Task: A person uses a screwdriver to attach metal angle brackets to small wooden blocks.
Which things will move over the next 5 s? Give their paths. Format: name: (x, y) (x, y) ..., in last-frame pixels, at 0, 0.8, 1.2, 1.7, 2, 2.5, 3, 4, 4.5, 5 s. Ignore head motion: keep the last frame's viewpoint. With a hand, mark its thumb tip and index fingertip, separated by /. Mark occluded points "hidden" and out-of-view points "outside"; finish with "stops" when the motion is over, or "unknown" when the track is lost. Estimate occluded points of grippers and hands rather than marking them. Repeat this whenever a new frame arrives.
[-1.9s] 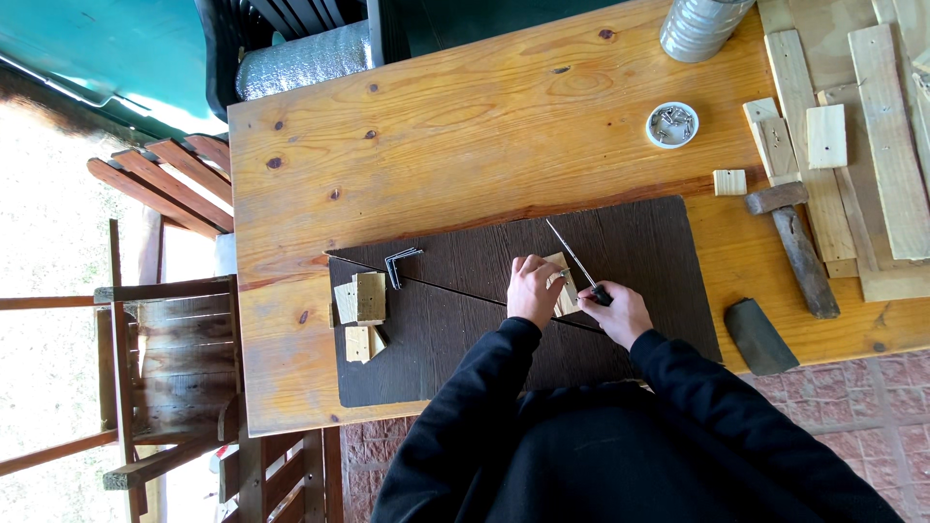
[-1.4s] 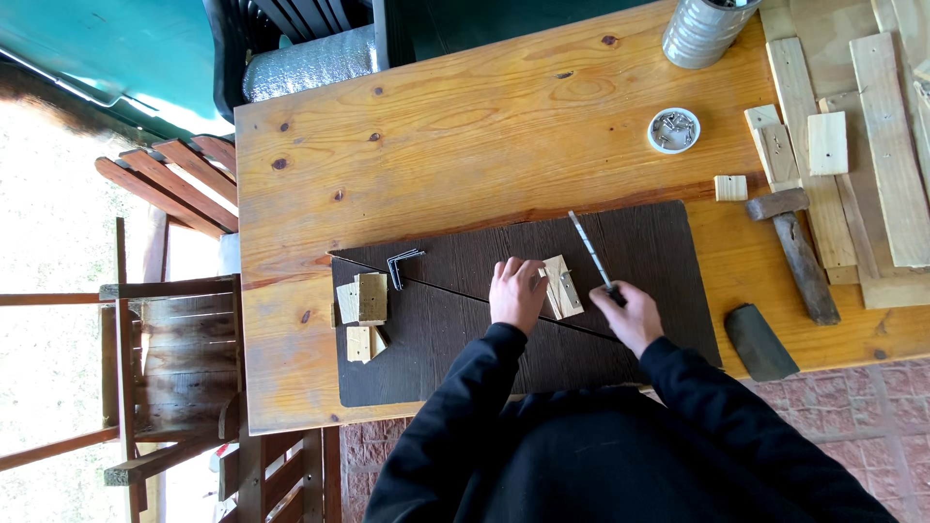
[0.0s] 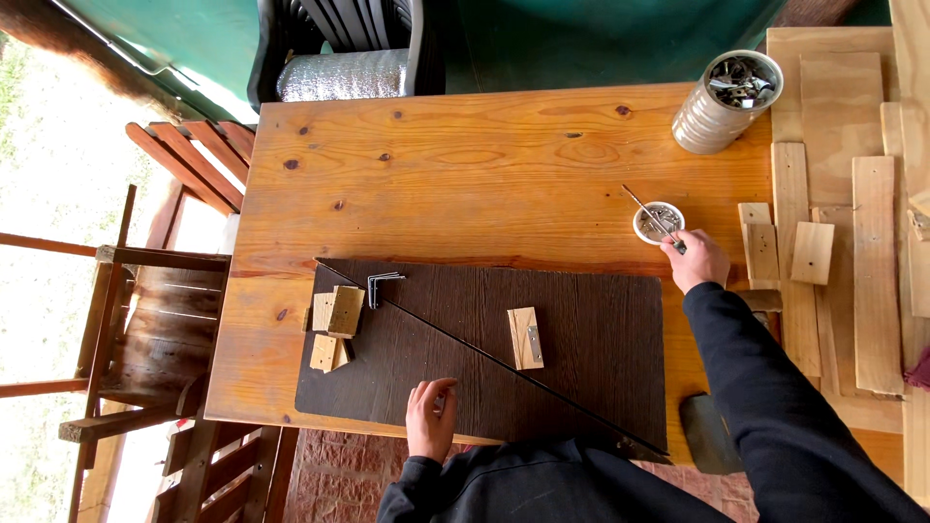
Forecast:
screwdriver with green and black handle: (655, 219) (617, 228) (593, 233) (626, 256) (566, 349) (601, 344) (612, 337) (600, 349) (601, 353) (597, 347)
small white dish of screws: (658, 222) (622, 238) stops
small metal screw: hidden hidden hidden (591, 287) (544, 385) (536, 346) (538, 349) (541, 343) (540, 336) (540, 331)
left hand: (448, 392)/(456, 385) (449, 389)/(456, 381) (443, 389)/(451, 381) (474, 387)/(480, 382) (544, 392)/(542, 383) (540, 351)/(539, 346) (541, 355)/(539, 350) (541, 355)/(538, 351) (535, 340)/(534, 333) (536, 343)/(534, 336)
right hand: (663, 242)/(669, 243) (626, 249)/(638, 252) (616, 246)/(622, 249) (593, 293)/(596, 292) (547, 396)/(548, 387) (582, 391)/(588, 385) (595, 385)/(600, 379) (617, 357)/(613, 347) stops

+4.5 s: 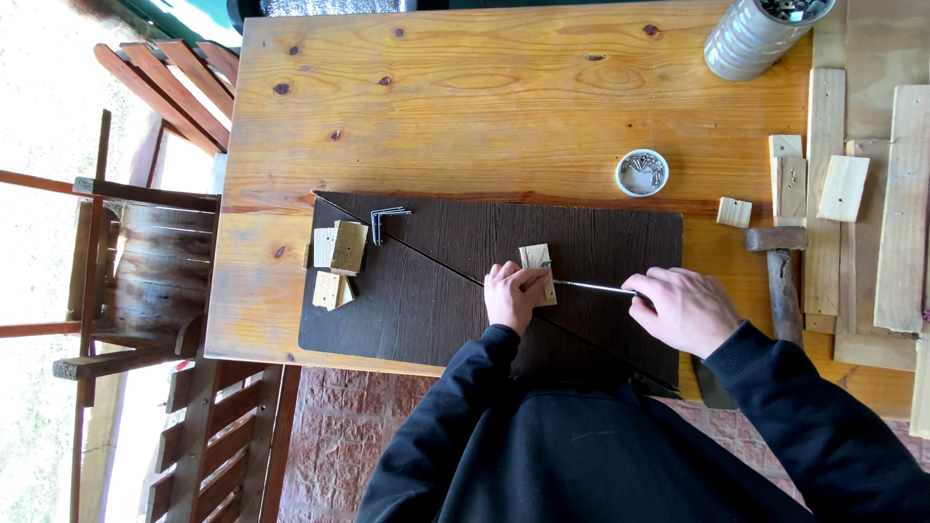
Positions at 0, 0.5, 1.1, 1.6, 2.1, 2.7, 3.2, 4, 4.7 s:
screwdriver with green and black handle: (616, 291) (613, 283) (592, 275) (561, 270) (554, 271) (547, 272) (552, 273) hidden hidden
right hand: (635, 297)/(631, 290) (634, 290)/(633, 290) (607, 281)/(619, 288) (587, 270)/(591, 272) (580, 268)/(583, 271) (577, 269)/(577, 275) (578, 268)/(580, 274) (573, 271)/(580, 279) (570, 273)/(578, 281)

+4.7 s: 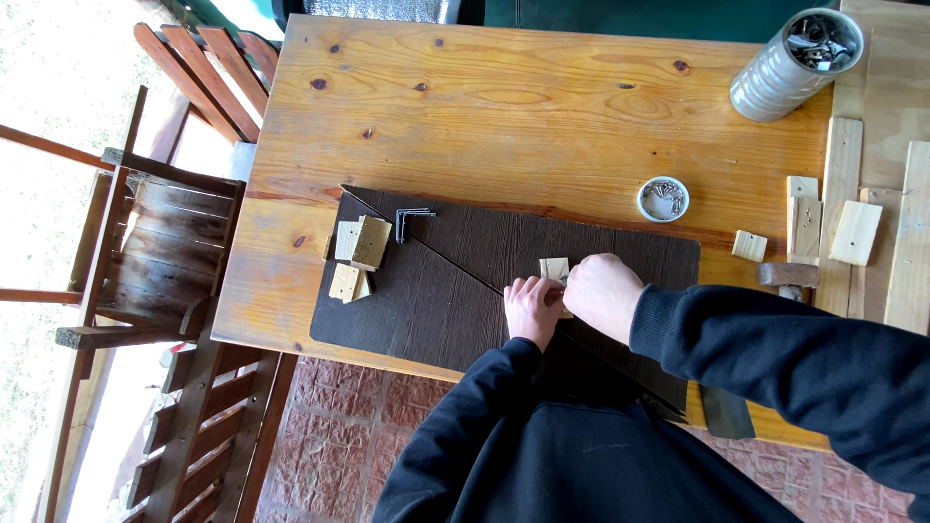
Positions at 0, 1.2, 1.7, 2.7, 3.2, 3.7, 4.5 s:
left hand: (564, 297)/(557, 291) (568, 296)/(562, 290) (564, 295)/(559, 291) (560, 295)/(554, 294) (563, 296)/(559, 290) (566, 310)/(550, 270) (572, 314)/(566, 264)
right hand: (588, 289)/(595, 297) (588, 286)/(593, 288) (581, 283)/(592, 286) (582, 296)/(590, 298) (578, 281)/(587, 284) (587, 290)/(596, 295) (601, 299)/(607, 313)

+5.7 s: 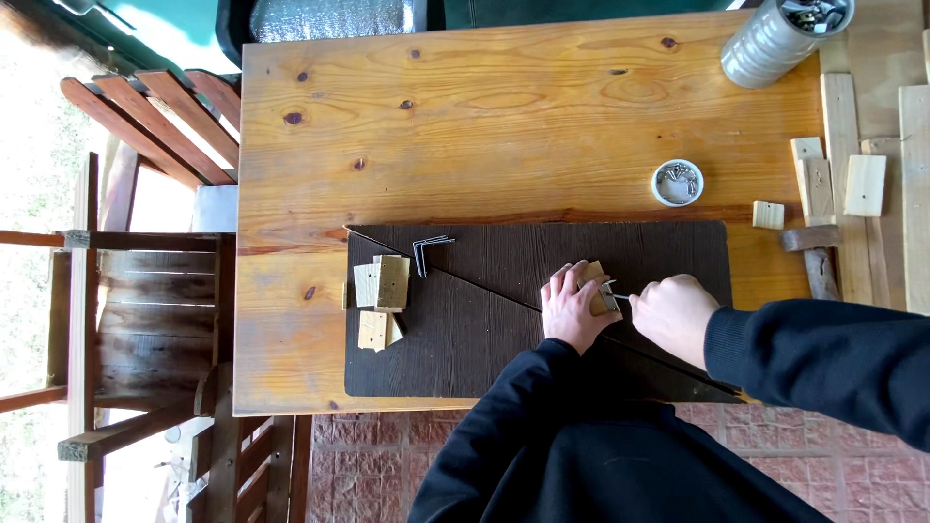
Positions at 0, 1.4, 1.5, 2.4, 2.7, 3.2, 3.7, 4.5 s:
screwdriver with green and black handle: (626, 298) (623, 294) (623, 294) (701, 276) (723, 197) (656, 163) (663, 173) (626, 297)
left hand: (617, 319)/(607, 279) (614, 316)/(606, 278) (617, 318)/(607, 278) (614, 320)/(592, 272) (593, 313)/(576, 282) (597, 320)/(578, 291) (599, 320)/(582, 293) (619, 333)/(622, 330)
right hand: (659, 310)/(663, 308) (633, 295)/(644, 301) (642, 290)/(654, 299) (716, 305)/(723, 311) (716, 224)/(725, 231) (679, 181)/(677, 178) (674, 197)/(679, 190) (627, 334)/(628, 327)

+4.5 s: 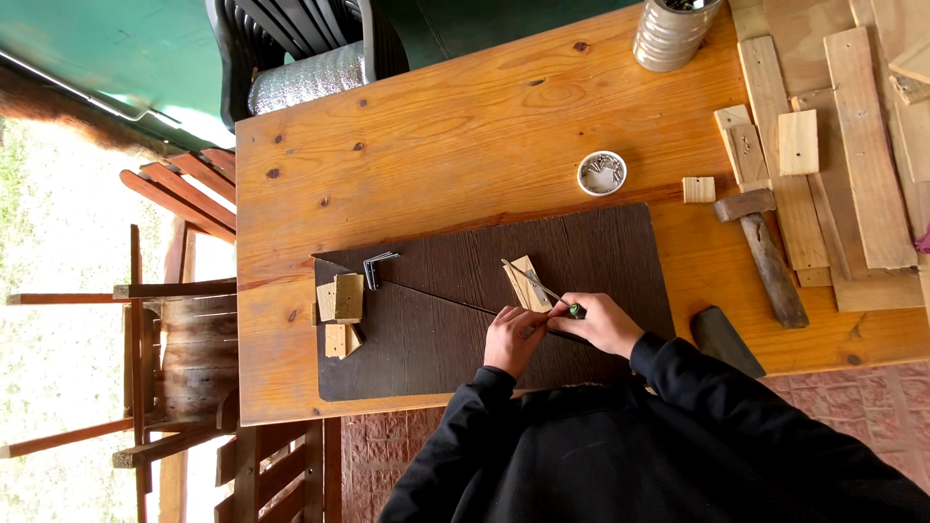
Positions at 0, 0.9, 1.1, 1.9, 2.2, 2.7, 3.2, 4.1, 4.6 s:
screwdriver with green and black handle: (543, 288) (546, 268) (558, 260) (561, 265) (561, 265) (542, 265) (541, 264) (576, 295) (554, 299)
small metal screw: (546, 320) (542, 301) (536, 298) (542, 298) stops
left hand: (547, 323)/(547, 320) (544, 309)/(544, 306) (538, 304)/(535, 300) (543, 304)/(539, 300) stops
right hand: (545, 322)/(550, 316) (543, 300)/(548, 296) (555, 292)/(559, 291) (567, 295)/(567, 294) (569, 297)/(569, 296) (541, 294)/(544, 294) (543, 296)/(549, 294) (598, 295)/(604, 300) (580, 293)/(587, 299)

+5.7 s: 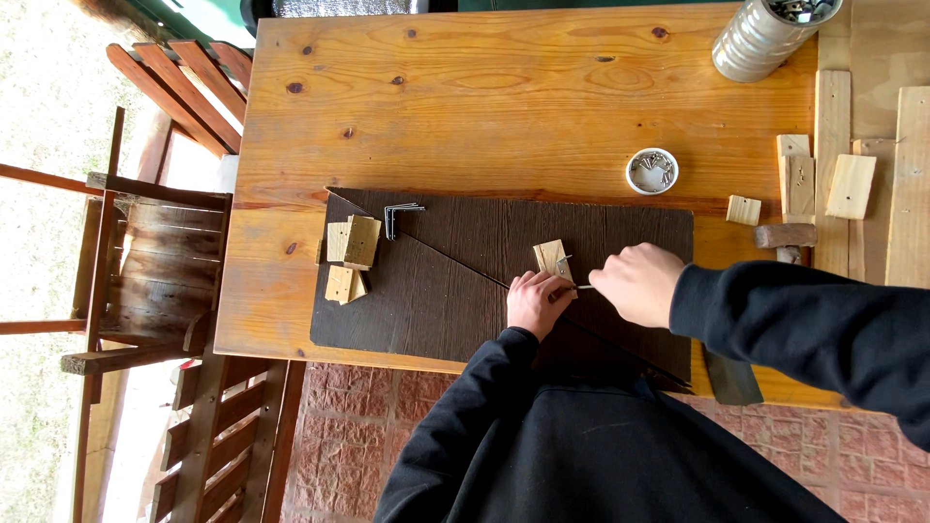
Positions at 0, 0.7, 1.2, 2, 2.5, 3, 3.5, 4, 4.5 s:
right hand: (617, 282)/(619, 287) (609, 280)/(606, 282) (606, 285)/(606, 288) (598, 284)/(604, 291) (592, 278)/(602, 287) (605, 286)/(607, 295) (596, 286)/(605, 294) (601, 288)/(609, 296) (606, 295)/(616, 302)

